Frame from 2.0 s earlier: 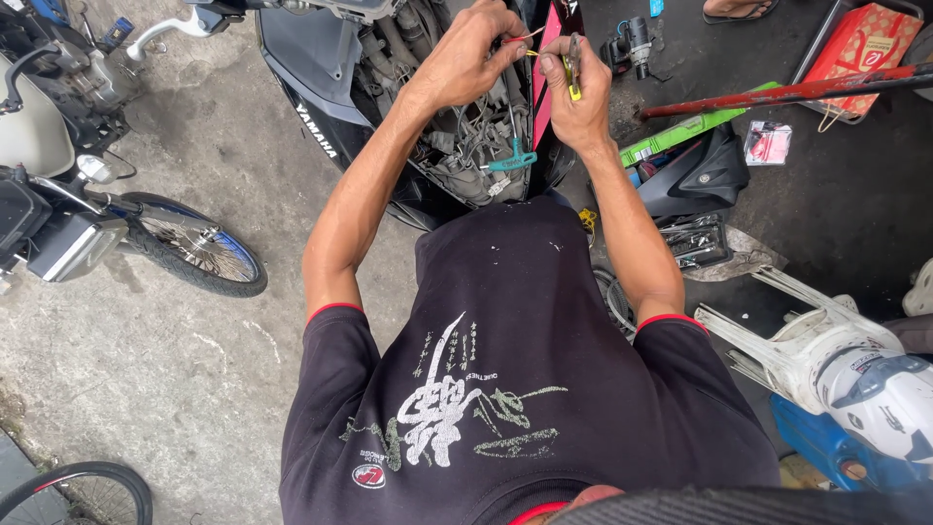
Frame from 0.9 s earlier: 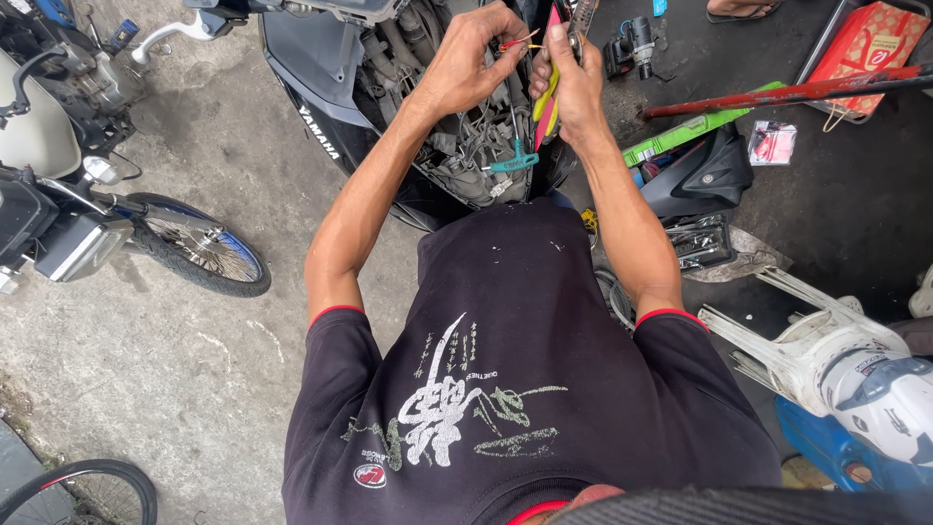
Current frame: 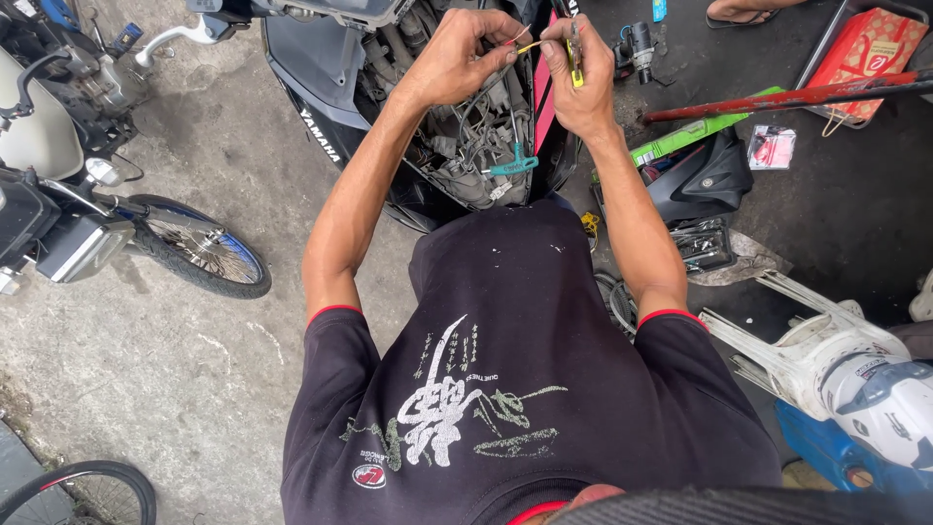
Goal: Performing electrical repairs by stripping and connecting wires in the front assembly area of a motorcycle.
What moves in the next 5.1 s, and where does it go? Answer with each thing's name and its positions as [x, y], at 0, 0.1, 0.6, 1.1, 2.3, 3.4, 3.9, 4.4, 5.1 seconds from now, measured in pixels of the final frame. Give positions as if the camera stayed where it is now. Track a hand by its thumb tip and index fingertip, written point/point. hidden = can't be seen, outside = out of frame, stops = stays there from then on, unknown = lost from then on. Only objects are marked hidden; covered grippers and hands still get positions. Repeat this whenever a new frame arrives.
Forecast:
yellow-handled wire stripper: [573, 51] [569, 49] [572, 41] [559, 70] [548, 70] [534, 56] stops
red and yellow wire pair: [520, 44] [519, 43] [519, 34] [521, 33] [520, 35] [509, 33] [505, 35] [507, 33] [500, 38]
left hand: [516, 50]/[528, 46] [515, 54]/[528, 48] [522, 45]/[518, 28] [522, 44]/[519, 25] [520, 42]/[518, 47] [514, 35]/[509, 45] stops
right hand: [547, 42]/[544, 39] [542, 41]/[538, 37] [552, 36]/[570, 19] [549, 69]/[560, 63] [532, 79]/[522, 46] [540, 85]/[527, 14] [532, 84]/[521, 7] [534, 81]/[519, 5] [540, 65]/outside

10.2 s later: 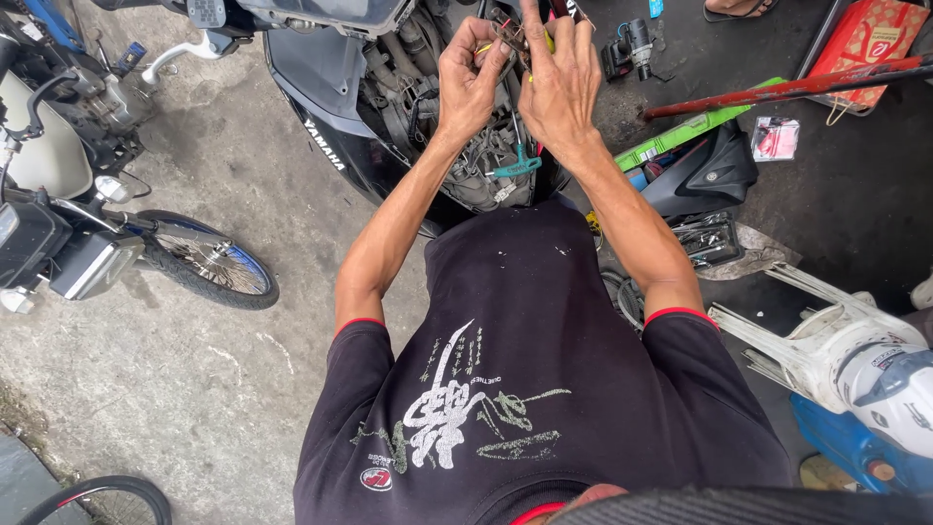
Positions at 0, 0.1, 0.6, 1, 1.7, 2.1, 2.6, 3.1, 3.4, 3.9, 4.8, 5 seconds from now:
yellow-handled wire stripper: [526, 51] [525, 49] [523, 49] [521, 48] [532, 45] [555, 119] [541, 45] [519, 37] [518, 40] stops
left hand: [505, 39]/[500, 49] [506, 40]/[501, 48] [504, 42]/[499, 51] [499, 42]/[502, 43] [487, 34]/[499, 41] [482, 28]/[497, 39] [490, 33]/[504, 45] [493, 40]/[501, 49] [495, 41]/[506, 46] [497, 45]/[497, 55] [490, 45]/[493, 55] [489, 45]/[494, 56]
right hand: [538, 65]/outside [539, 59]/outside [542, 47]/outside [538, 50]/outside [538, 69]/[545, 18] [550, 142]/[542, 125] [559, 87]/[543, 66] [542, 62]/[535, 46] [542, 56]/[541, 54] [550, 62]/[543, 60] [544, 56]/[539, 51] [542, 55]/[539, 53]

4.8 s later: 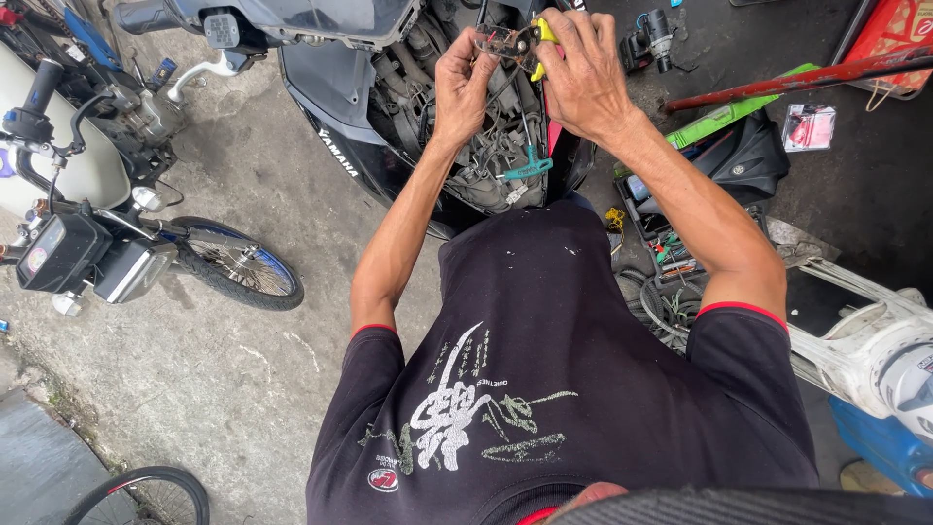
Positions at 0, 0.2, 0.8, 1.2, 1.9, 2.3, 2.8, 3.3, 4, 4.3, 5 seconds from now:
yellow-handled wire stripper: [523, 44] [524, 45] [521, 48] [524, 51] [529, 49] [526, 50] [527, 48] [531, 51] [542, 74] [544, 80] [536, 88]
left hand: [495, 46]/[499, 56] [494, 46]/[499, 57] [497, 50]/[498, 49] [495, 54]/[494, 60] [503, 50]/[501, 52] [503, 50]/[501, 44] [504, 51]/[497, 54] [506, 47]/[506, 46] [506, 44]/[505, 44] [491, 39]/[490, 38] [495, 47]/[495, 46]
right hand: [551, 54]/[546, 49] [548, 54]/[545, 52] [543, 65]/[544, 57] [552, 82]/[544, 59] [557, 80]/[551, 68] [546, 81]/[542, 54] [558, 82]/[550, 66] [553, 85]/[551, 73] [556, 103]/[536, 104] [559, 110]/[543, 107] [552, 115]/[548, 98]

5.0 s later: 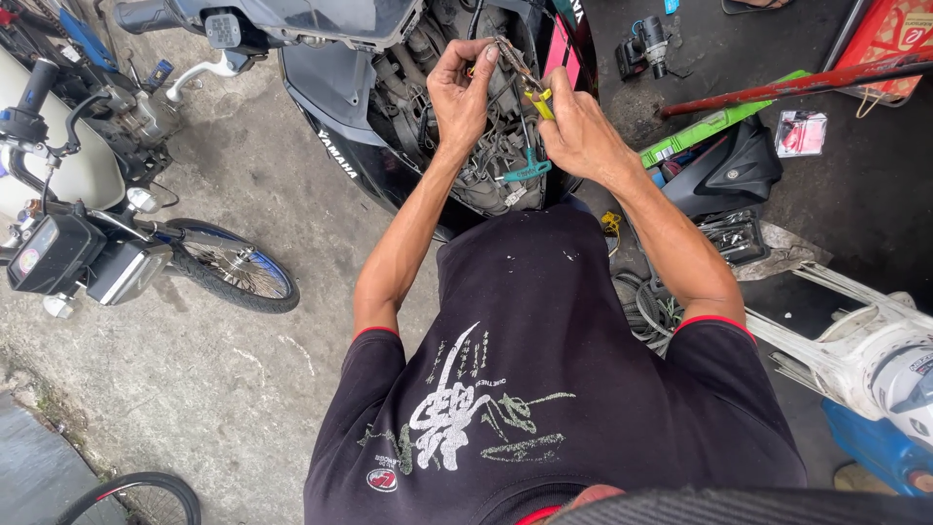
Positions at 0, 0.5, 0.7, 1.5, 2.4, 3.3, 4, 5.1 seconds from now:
yellow-handled wire stripper: [534, 90] [534, 85] [534, 86] [608, 111] [538, 90] [544, 77] [541, 84] [607, 140]
red and yellow wire pair: [483, 57] [483, 57] [488, 54] [477, 61] [502, 48] [512, 54] [513, 44] [496, 52]
left hand: [493, 50]/[493, 48] [493, 49]/[493, 48] [496, 48]/[496, 47] [479, 74]/[484, 37] [502, 58]/[486, 43] [514, 60]/[491, 35] [515, 58]/[514, 46] [486, 69]/[505, 52]
right hand: [549, 118]/[545, 101] [554, 117]/[545, 93] [527, 100]/[529, 47] [603, 128]/[596, 95] [553, 115]/[531, 56] [558, 107]/[543, 44] [551, 106]/[539, 43] [592, 166]/[619, 103]

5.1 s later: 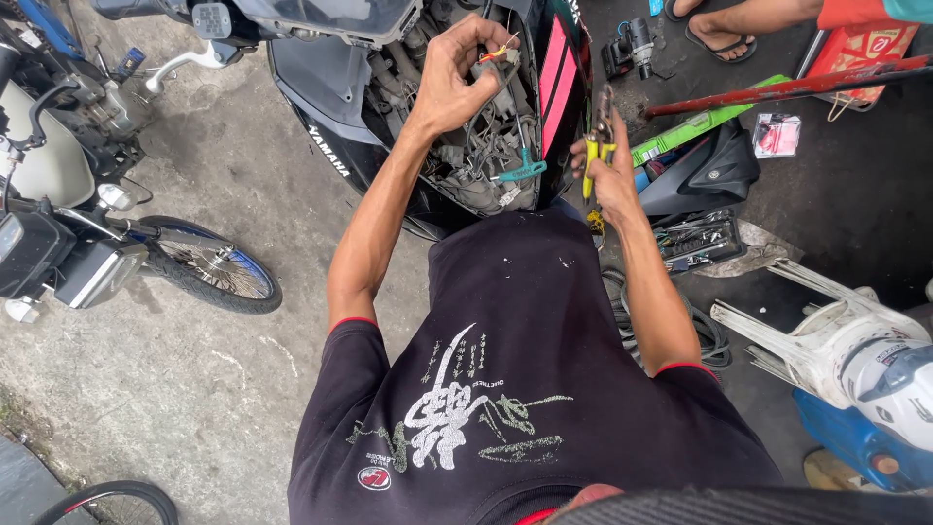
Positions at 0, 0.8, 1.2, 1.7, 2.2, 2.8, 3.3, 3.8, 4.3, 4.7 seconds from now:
yellow-handled wire stripper: [601, 141] [596, 142] [570, 87] [549, 116] [539, 104] [562, 84] [551, 47] [543, 34] [548, 34] [556, 34]
red and yellow wire pair: [497, 52] [511, 40] [517, 33] [504, 35] [499, 34] [495, 50] [496, 53] [497, 44] [497, 42] [500, 50]
left hand: [487, 70]/[507, 53] [509, 49]/[510, 45] [514, 49]/[504, 41] [505, 46]/[511, 25] [490, 45]/[505, 26] [494, 41]/[480, 27] [498, 52]/[492, 42] [493, 50]/[496, 44] [493, 47]/[497, 44] [518, 81]/[503, 7]
right hand: [586, 167]/[613, 104] [587, 178]/[610, 101] [556, 106]/[565, 36] [548, 135]/[539, 69] [533, 113]/[534, 73] [533, 92]/outside [506, 51]/[511, 16] [504, 39]/[507, 24] [502, 40]/[508, 21] [518, 35]/[528, 16]

